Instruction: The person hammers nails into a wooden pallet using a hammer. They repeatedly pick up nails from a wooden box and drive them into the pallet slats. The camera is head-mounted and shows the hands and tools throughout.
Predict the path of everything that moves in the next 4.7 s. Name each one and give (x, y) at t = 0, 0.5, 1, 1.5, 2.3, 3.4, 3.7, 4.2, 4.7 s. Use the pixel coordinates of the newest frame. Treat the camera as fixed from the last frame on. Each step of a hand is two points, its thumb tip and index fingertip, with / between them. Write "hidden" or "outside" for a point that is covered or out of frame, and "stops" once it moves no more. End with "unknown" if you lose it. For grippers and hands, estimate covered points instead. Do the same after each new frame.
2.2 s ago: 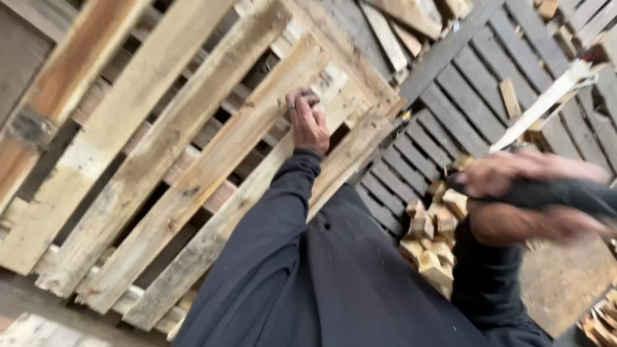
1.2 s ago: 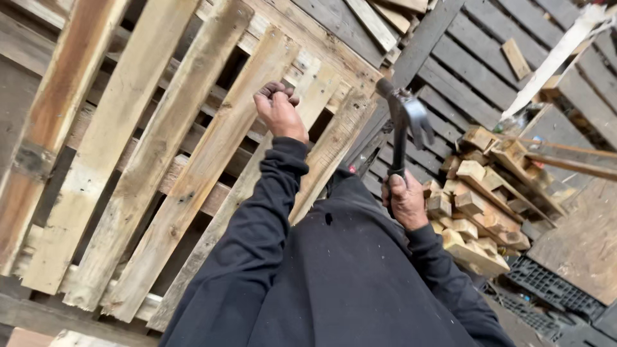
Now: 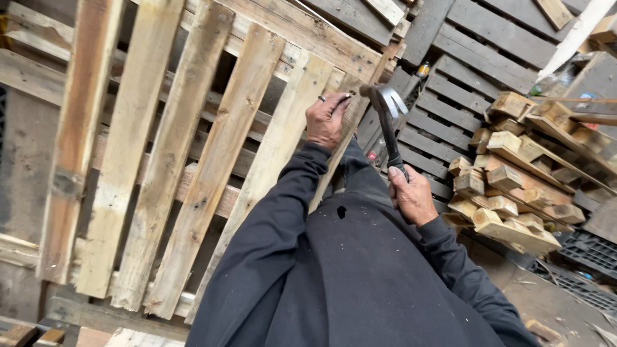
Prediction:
claw hammer with black grip: (389, 133) (454, 126) (552, 127) (600, 136) (382, 125) (125, 120) (125, 120) hidden hidden
left hand: (345, 100)/(345, 93) (334, 91)/(324, 72) (324, 100)/(298, 81) (324, 100)/(298, 78) (281, 132)/(263, 114) (219, 195)/(198, 198) (164, 333)/(158, 339) outside outside
right hand: (392, 171)/(393, 183) (432, 183)/(418, 172) (500, 183)/(462, 142) (572, 127)/(528, 131) (394, 148)/(401, 163) (241, 178)/(223, 186) (224, 207)/(216, 209) outside outside

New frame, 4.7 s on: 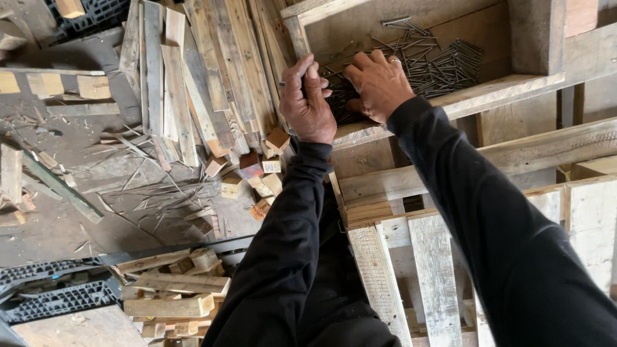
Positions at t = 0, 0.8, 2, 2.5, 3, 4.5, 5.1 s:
handful of steel nails: hidden (401, 54) (379, 70) (366, 68) (369, 67) (365, 57) (362, 63)
left hand: (312, 71)/(312, 57) (391, 2)/(404, 14) (347, 17)/(376, 36) (339, 30)/(360, 46) (351, 30)/(376, 36) (343, 22)/(368, 40) (339, 19)/(364, 19)
right hand: (340, 105)/(344, 69) (389, 53)/(386, 37) (403, 16)/(411, 17) (396, 43)/(419, 31) (395, 33)/(402, 42) (360, 37)/(363, 40) (374, 28)/(378, 21)

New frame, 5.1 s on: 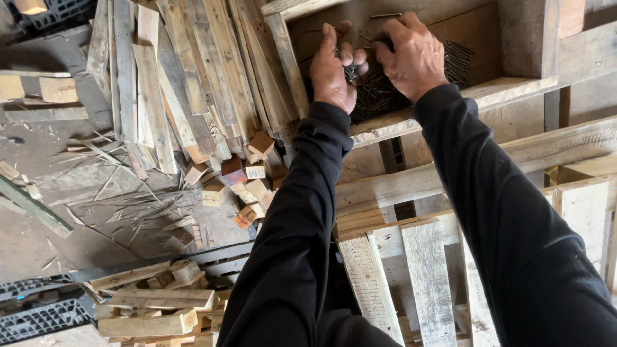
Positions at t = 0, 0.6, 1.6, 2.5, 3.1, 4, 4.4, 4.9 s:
handful of steel nails: (348, 66) (349, 68) (362, 73) (432, 336) outside outside outside outside
left hand: (323, 19)/(350, 20) (325, 12)/(355, 23) (367, 27)/(378, 40) outside/(432, 342) outside outside outside outside

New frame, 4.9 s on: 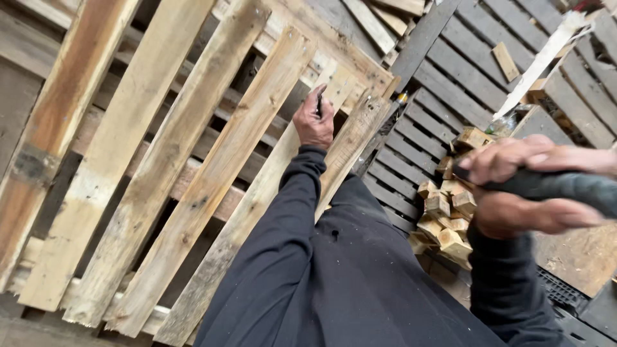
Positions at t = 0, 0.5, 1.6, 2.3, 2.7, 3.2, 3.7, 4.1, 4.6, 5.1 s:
claw hammer with black grip: (578, 188) (598, 186) (132, 103) (62, 221) outside (60, 213) (124, 240) (98, 210) outside outside
handful of steel nails: (319, 104) (322, 105) (145, 239) (34, 260) (30, 257) (45, 274) (77, 294) (69, 262) (50, 266) (47, 279)
left hand: (325, 100)/(323, 86) (330, 97)/(326, 95) (109, 239)/(125, 238) (19, 250)/(16, 255) (17, 249)/(10, 254) (30, 270)/(37, 268) (68, 277)/(80, 274) (51, 255)/(66, 250) (24, 261)/(47, 254) (25, 278)/(35, 274)
right hand: (519, 212)/(477, 181) (509, 184)/(483, 163) (171, 120)/(193, 115) (104, 239)/(125, 223) (35, 264)/(66, 244) (97, 229)/(123, 215) (165, 250)/(186, 234) (132, 216)/(154, 209) (13, 259)/(46, 237) outside/(4, 233)

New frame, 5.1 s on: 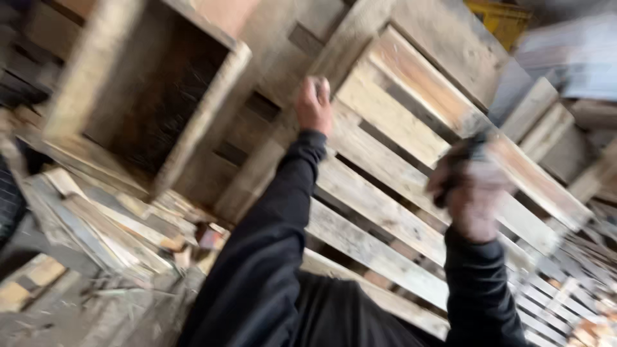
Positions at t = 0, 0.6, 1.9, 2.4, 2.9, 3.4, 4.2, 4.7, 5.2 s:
claw hammer with black grip: (487, 130) (569, 176) (544, 206) (575, 216) (594, 220) (425, 157) (377, 187) (387, 175) (404, 176)
handful of steel nails: (317, 91) (304, 88) (300, 94) (307, 82) (304, 85) (313, 100) (308, 117) (323, 121) (301, 124)
left hand: (327, 77)/(323, 80) (315, 67)/(314, 80) (312, 78)/(313, 72) (309, 64)/(307, 65) (304, 68)/(304, 65) (308, 76)/(310, 78) (324, 110)/(323, 106) (336, 115)/(332, 112) (319, 120)/(315, 113)
right hand: (465, 166)/(444, 167) (474, 169)/(453, 149) (473, 210)/(441, 185) (517, 226)/(487, 160) (521, 194)/(488, 162) (401, 179)/(393, 179) (374, 218)/(370, 225) (380, 213)/(372, 212) (392, 217)/(382, 215)

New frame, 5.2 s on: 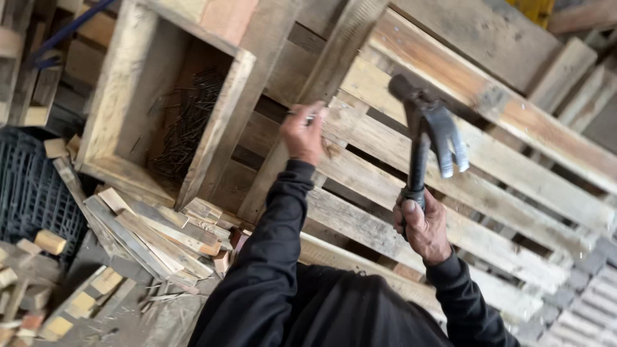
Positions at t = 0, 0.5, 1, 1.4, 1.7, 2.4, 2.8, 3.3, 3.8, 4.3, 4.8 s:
claw hammer with black grip: (418, 159) (370, 195) (374, 187) (385, 175) (519, 224) (423, 107) (386, 145) (382, 144) (380, 136) (383, 158) (381, 160)
handful of steel nails: (309, 119) (292, 139) (304, 132) (311, 123) (313, 122) (314, 118) (315, 118) (298, 120) (292, 112) (311, 123) (321, 123)
left hand: (327, 112)/(322, 105) (312, 135)/(305, 136) (319, 127)/(314, 125) (328, 115)/(326, 114) (329, 114)/(324, 114) (329, 109)/(322, 117) (332, 108)/(320, 121) (298, 106)/(299, 110) (296, 105)/(300, 105) (316, 113)/(322, 110) (330, 114)/(330, 109)
right hand: (408, 203)/(399, 202) (372, 226)/(365, 234) (375, 219)/(374, 225) (386, 204)/(384, 213) (416, 227)/(411, 204) (426, 167)/(415, 176) (398, 161)/(396, 174) (396, 169)/(396, 181) (386, 174)/(391, 182) (385, 194)/(389, 199) (386, 195)/(385, 202)

